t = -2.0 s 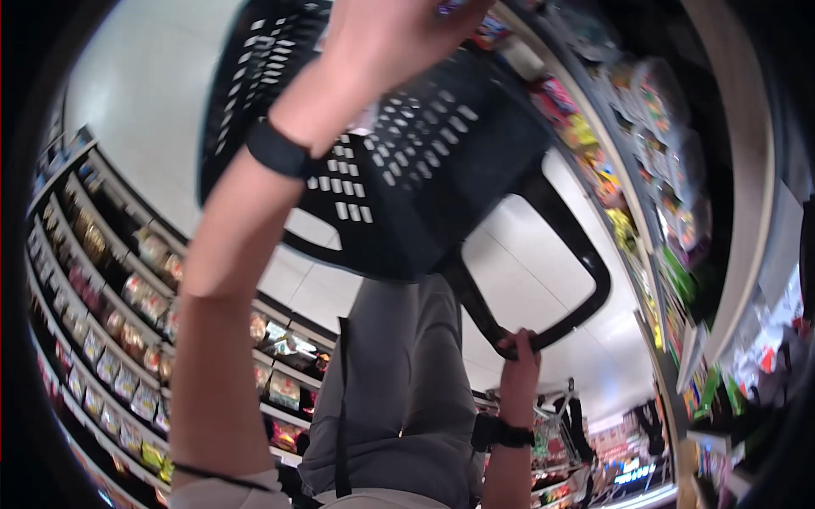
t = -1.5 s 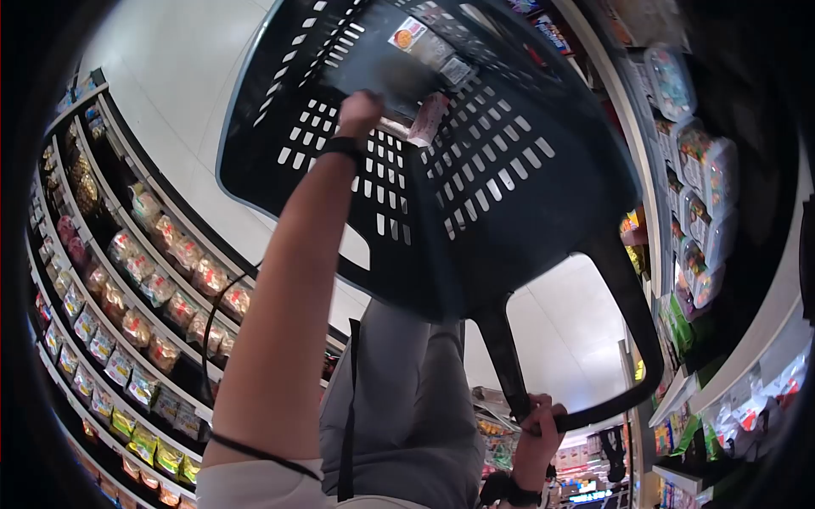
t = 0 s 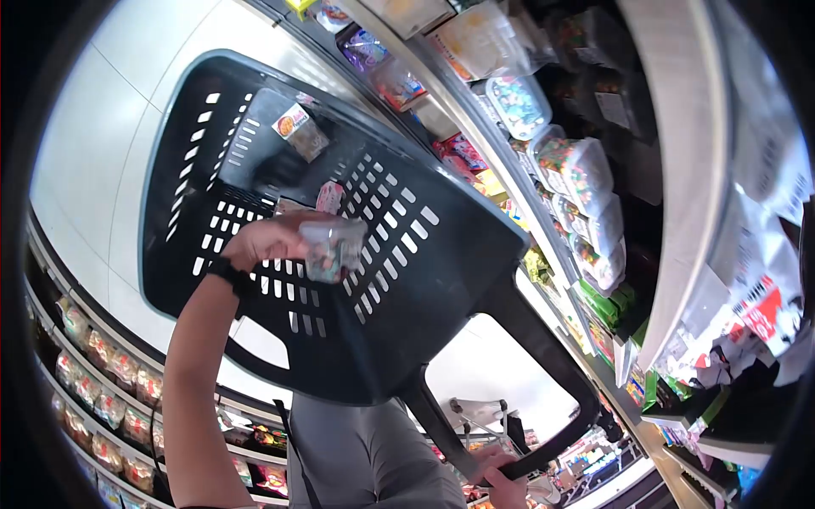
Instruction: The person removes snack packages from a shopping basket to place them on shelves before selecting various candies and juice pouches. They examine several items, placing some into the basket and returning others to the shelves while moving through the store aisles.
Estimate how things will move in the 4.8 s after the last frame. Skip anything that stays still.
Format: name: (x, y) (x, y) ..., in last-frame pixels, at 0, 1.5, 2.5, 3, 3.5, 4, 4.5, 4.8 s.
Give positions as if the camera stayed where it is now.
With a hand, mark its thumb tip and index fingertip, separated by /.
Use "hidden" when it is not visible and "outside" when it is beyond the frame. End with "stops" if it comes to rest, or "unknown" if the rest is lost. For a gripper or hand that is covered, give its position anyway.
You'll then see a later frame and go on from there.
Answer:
dark plastic shopping basket: (325, 229) (340, 243) (334, 254) (341, 259) (343, 263) (341, 255) (343, 251) (332, 234)
pink and white snack box: (329, 199) (329, 199) (329, 199) (308, 199) (305, 196) (302, 194) (299, 192) (227, 235)
cream and peach snack box: (293, 207) (293, 207) (298, 218) (299, 225) (297, 216) (300, 222) (303, 230) (306, 236)
left hand: (305, 252)/(342, 218) (563, 127)/(592, 114) (297, 209)/(277, 200) (331, 208)/(318, 187) (329, 198)/(329, 188) (325, 206)/(329, 191) (323, 216)/(329, 193) (313, 215)/(298, 186)
right hand: (484, 468)/(484, 472) (469, 487)/(472, 485) (482, 456)/(481, 458) (490, 454)/(491, 457) (487, 441)/(488, 445) (497, 441)/(494, 446) (504, 434)/(501, 440) (525, 453)/(547, 427)

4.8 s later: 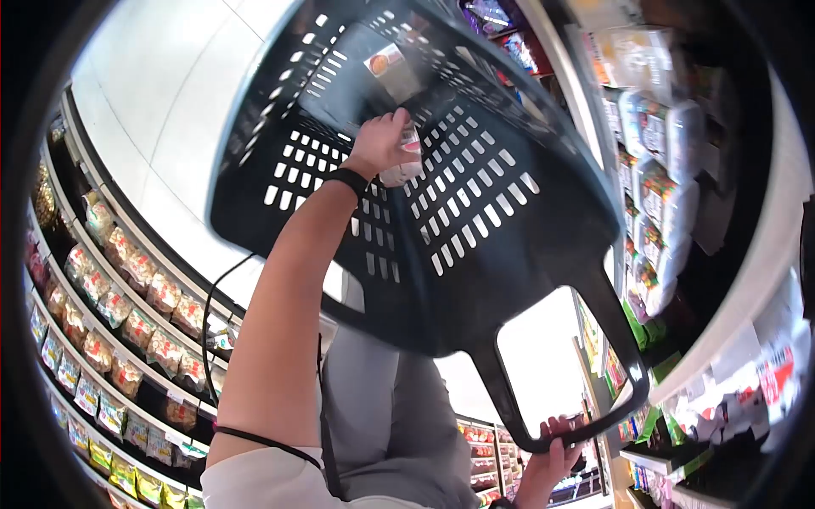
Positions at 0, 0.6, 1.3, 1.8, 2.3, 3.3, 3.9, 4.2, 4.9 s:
dark plastic shopping basket: (407, 178) (372, 126) (363, 157) (363, 157) (363, 157) (363, 157) (388, 199) (385, 205) (375, 225)
clear Dobby candy package: (392, 73) (392, 73) (392, 73) (404, 76) (418, 121) (451, 235) (717, 167) (604, 58) (625, 24)
pink and white snack box: (409, 146) outside outside (434, 332) (471, 315) (432, 462) (500, 498) (513, 475) (520, 463)
cream and peach snack box: (396, 173) outside outside (382, 382) (451, 356) outside outside outside (500, 506)
left hand: (412, 155)/(405, 122) outside outside/(258, 469) (359, 329)/(365, 275) (421, 316)/(414, 271) (395, 505)/(377, 456) outside/(467, 488) (490, 503)/(483, 455) (500, 492)/(487, 447)
right hand: (555, 440)/(578, 421) outside (287, 114)/(302, 41) (344, 57)/(342, 46) (372, 92)/(363, 85) outside (664, 407)/(691, 357) (600, 191)/(612, 139) (631, 86)/(645, 67)

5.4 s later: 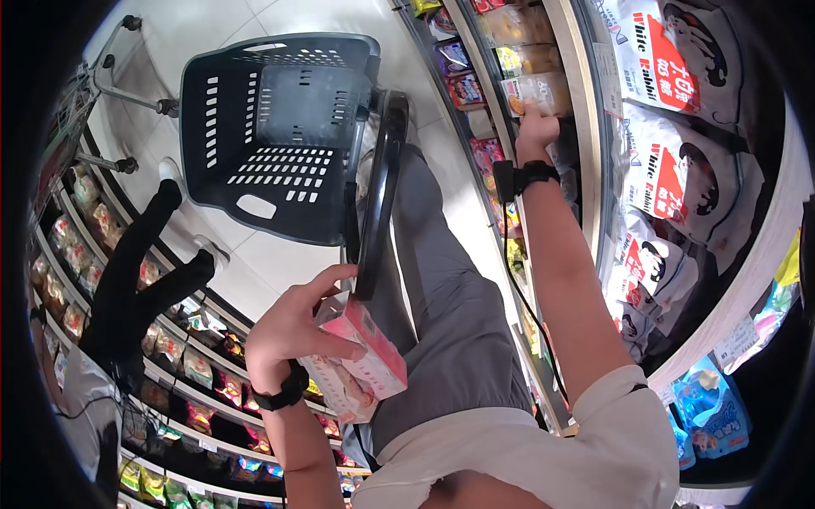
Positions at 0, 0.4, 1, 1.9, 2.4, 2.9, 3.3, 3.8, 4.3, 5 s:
dark plastic shopping basket: (283, 136) (286, 136) (290, 137) (292, 134) (293, 124) (287, 128) (204, 289) outside (436, 304) hidden
clear Dobby candy package: (536, 95) (537, 92) (535, 94) (522, 93) (522, 64) (513, 65) (513, 65) hidden hidden hidden
pink and white snack box: (364, 346) (373, 340) (370, 338) (364, 331) (365, 322) (366, 328) (324, 433) (511, 433) (526, 459) (486, 490)
cream and peach snack box: (337, 384) (347, 378) (343, 378) (337, 371) (336, 363) (342, 373) (315, 472) (473, 447) (526, 460) (492, 487)
left hand: (354, 354)/(357, 276) (366, 348)/(371, 277) (365, 350)/(372, 283) (360, 339)/(370, 275) (362, 334)/(373, 271) (361, 337)/(371, 273) (306, 449)/(281, 365) (557, 491)/(608, 455) (485, 251)/(474, 255) (503, 399)/(502, 397)
right hand: (523, 101)/(532, 105) (522, 96)/(533, 111) (526, 101)/(530, 112) (522, 77)/(566, 60) (507, 73)/(527, 69) (502, 80)/(540, 58) (465, 377)/(452, 291) (531, 441)/(496, 419) (537, 458)/(536, 450) (486, 492)/(500, 482)

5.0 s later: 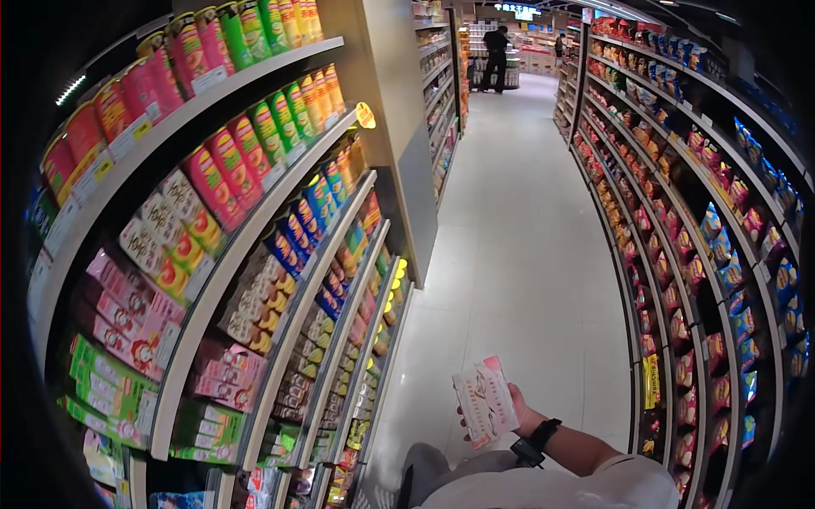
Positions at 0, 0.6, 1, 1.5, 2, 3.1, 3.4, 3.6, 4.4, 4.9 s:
dark plastic shopping basket: hidden hidden hidden hidden (479, 195) (484, 125) (478, 117) (476, 111) (476, 98) (477, 86)
pink and white snack box: (498, 394) (509, 237) (549, 187) (547, 138) (536, 111) (498, 83) (493, 79) (490, 79) (477, 63) (472, 59)
cream and peach snack box: (474, 407) (491, 245) (536, 190) (536, 140) (528, 114) (493, 84) (488, 80) (486, 81) (473, 64) (469, 60)
left hand: (382, 465)/(383, 468) (428, 351)/(427, 355) (464, 278)/(462, 281) (491, 245)/(490, 250) (491, 197)/(490, 201) (484, 132)/(487, 134) (469, 122)/(471, 123) (462, 115)/(464, 116) (472, 102)/(474, 104) (473, 78)/(467, 78)
right hand: (503, 384)/(459, 393) (520, 227)/(484, 237) (559, 179)/(532, 187) (553, 132)/(535, 137) (541, 107)/(528, 112) (500, 80)/(492, 83) (495, 76)/(487, 79) (492, 77)/(484, 79) (477, 62)/(471, 63) (474, 57)/(465, 59)

